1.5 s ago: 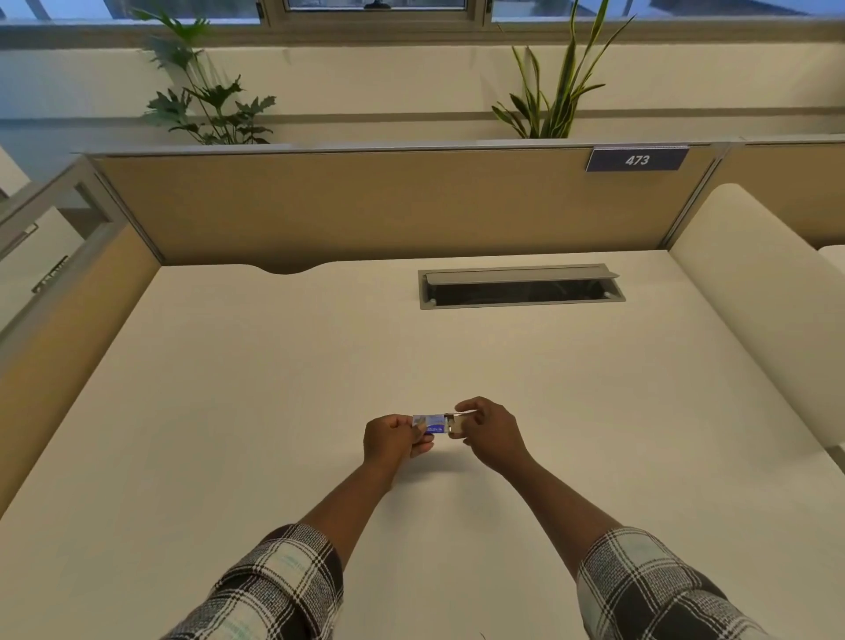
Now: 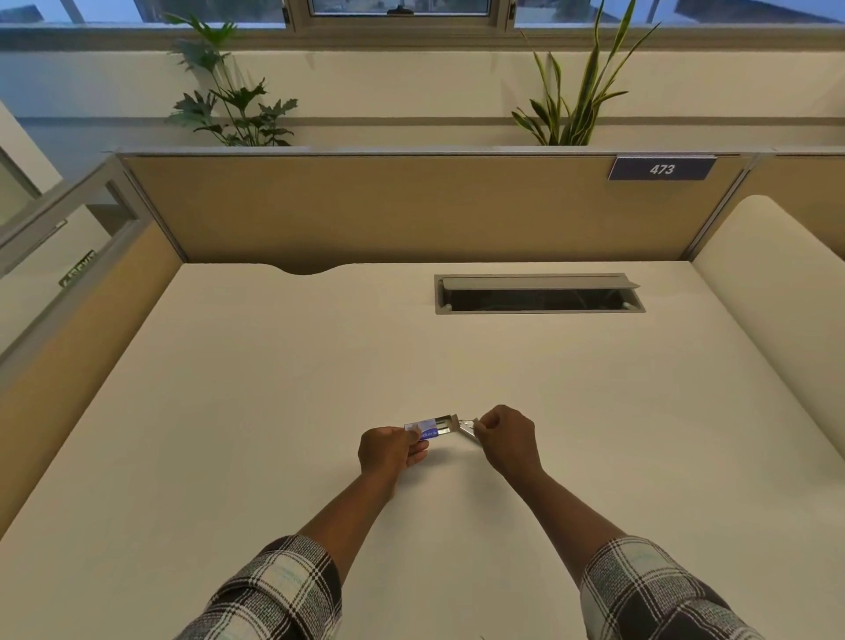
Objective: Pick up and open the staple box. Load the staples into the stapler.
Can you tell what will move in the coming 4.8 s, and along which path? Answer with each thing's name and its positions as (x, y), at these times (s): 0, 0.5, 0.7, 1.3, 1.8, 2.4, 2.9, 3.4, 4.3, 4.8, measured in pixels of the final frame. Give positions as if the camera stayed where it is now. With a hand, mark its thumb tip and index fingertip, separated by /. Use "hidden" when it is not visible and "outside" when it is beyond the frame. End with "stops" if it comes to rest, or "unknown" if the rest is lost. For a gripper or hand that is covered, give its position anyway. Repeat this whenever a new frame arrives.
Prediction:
small blue and white staple box: (429, 428) (421, 433) (426, 436) (427, 440) (419, 442) (420, 440) (402, 432) stops
silver metal stapler: (469, 430) (469, 430) (469, 430) (469, 430) (469, 430) (481, 395) (486, 382) (469, 418) (461, 462) (444, 462)
left hand: (417, 432)/(415, 436) (409, 439)/(403, 431) (414, 441)/(410, 434) (424, 444)/(416, 439) (414, 441)/(411, 439) (410, 423)/(410, 408) (476, 422)/(479, 417) (469, 417)/(477, 423) (466, 430)/(474, 418) (460, 430)/(463, 415)
right hand: (480, 426)/(481, 434) (481, 462)/(479, 466) (464, 434)/(455, 437) (450, 435)/(444, 441) (456, 449)/(451, 443) (507, 431)/(498, 417) (514, 421)/(495, 411) (492, 395)/(489, 393) (473, 396)/(468, 398) (465, 394)/(459, 390)

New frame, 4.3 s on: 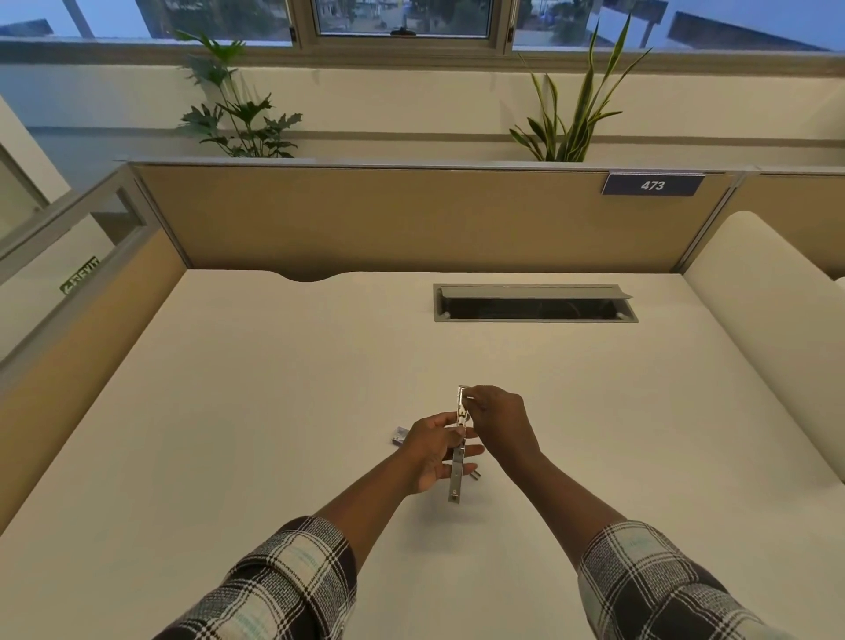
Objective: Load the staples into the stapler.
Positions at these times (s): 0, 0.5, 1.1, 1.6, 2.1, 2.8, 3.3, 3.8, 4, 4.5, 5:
silver metal stapler: (458, 446) (447, 446) (438, 436) (427, 423) (427, 446) (435, 455) (433, 459) (438, 463) (439, 465) stops
short strip of staples: (475, 475) (475, 475) (475, 475) (475, 475) (469, 453) (460, 421) (440, 415) (444, 418) hidden hidden hidden
left hand: (463, 431)/(471, 420) (457, 431)/(460, 417) (439, 418)/(453, 413) (432, 423)/(444, 420) (425, 437)/(437, 436) (434, 442)/(447, 441) (435, 443)/(447, 442) (441, 446)/(452, 442) (442, 446)/(453, 444) (449, 448)/(461, 445) (445, 436)/(463, 444)
right hand: (469, 399)/(465, 401) (462, 396)/(456, 393) (447, 405)/(447, 405) (440, 422)/(435, 420) (469, 469)/(475, 454) (463, 423)/(460, 422) (444, 418)/(439, 421) (450, 423)/(446, 422) (448, 429)/(449, 409) (456, 428)/(452, 410) (454, 414)/(453, 410)

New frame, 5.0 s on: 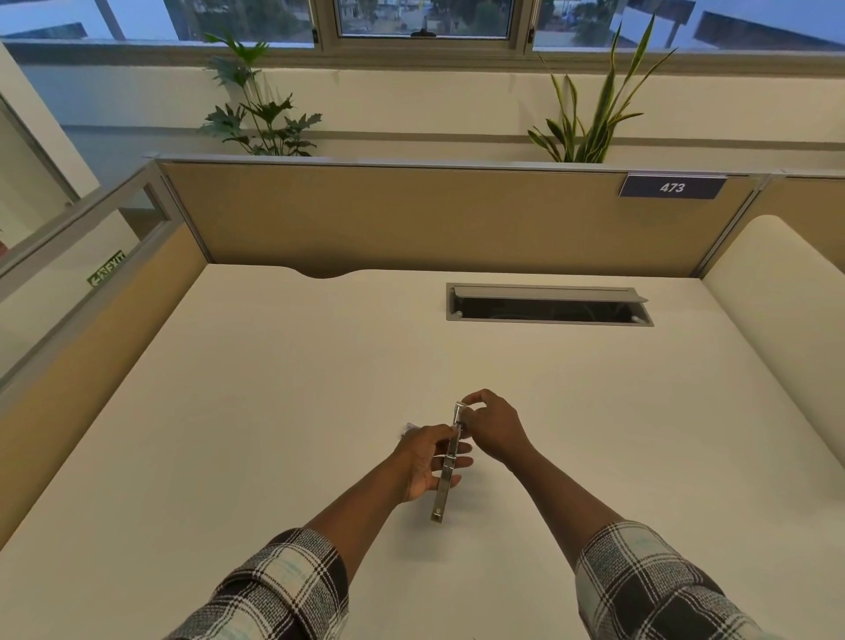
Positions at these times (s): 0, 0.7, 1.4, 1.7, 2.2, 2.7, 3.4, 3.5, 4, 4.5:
silver metal stapler: (449, 461) (453, 437) (456, 422) (463, 412) (461, 414) (465, 410) (473, 405) (476, 410) (480, 427) (480, 435)
left hand: (454, 433)/(471, 441) (447, 441)/(458, 434) (449, 430)/(466, 428) (451, 439)/(449, 402) (457, 432)/(457, 404) (459, 427)/(458, 401) (449, 415)/(459, 395) (451, 416)/(460, 395) (480, 440)/(474, 431) (477, 452)/(479, 457)
right hand: (463, 411)/(462, 407) (467, 433)/(454, 398) (446, 425)/(454, 403) (452, 431)/(458, 403) (455, 433)/(461, 414) (454, 422)/(460, 415) (483, 407)/(474, 413) (485, 409)/(474, 411) (486, 416)/(487, 437) (495, 444)/(503, 437)

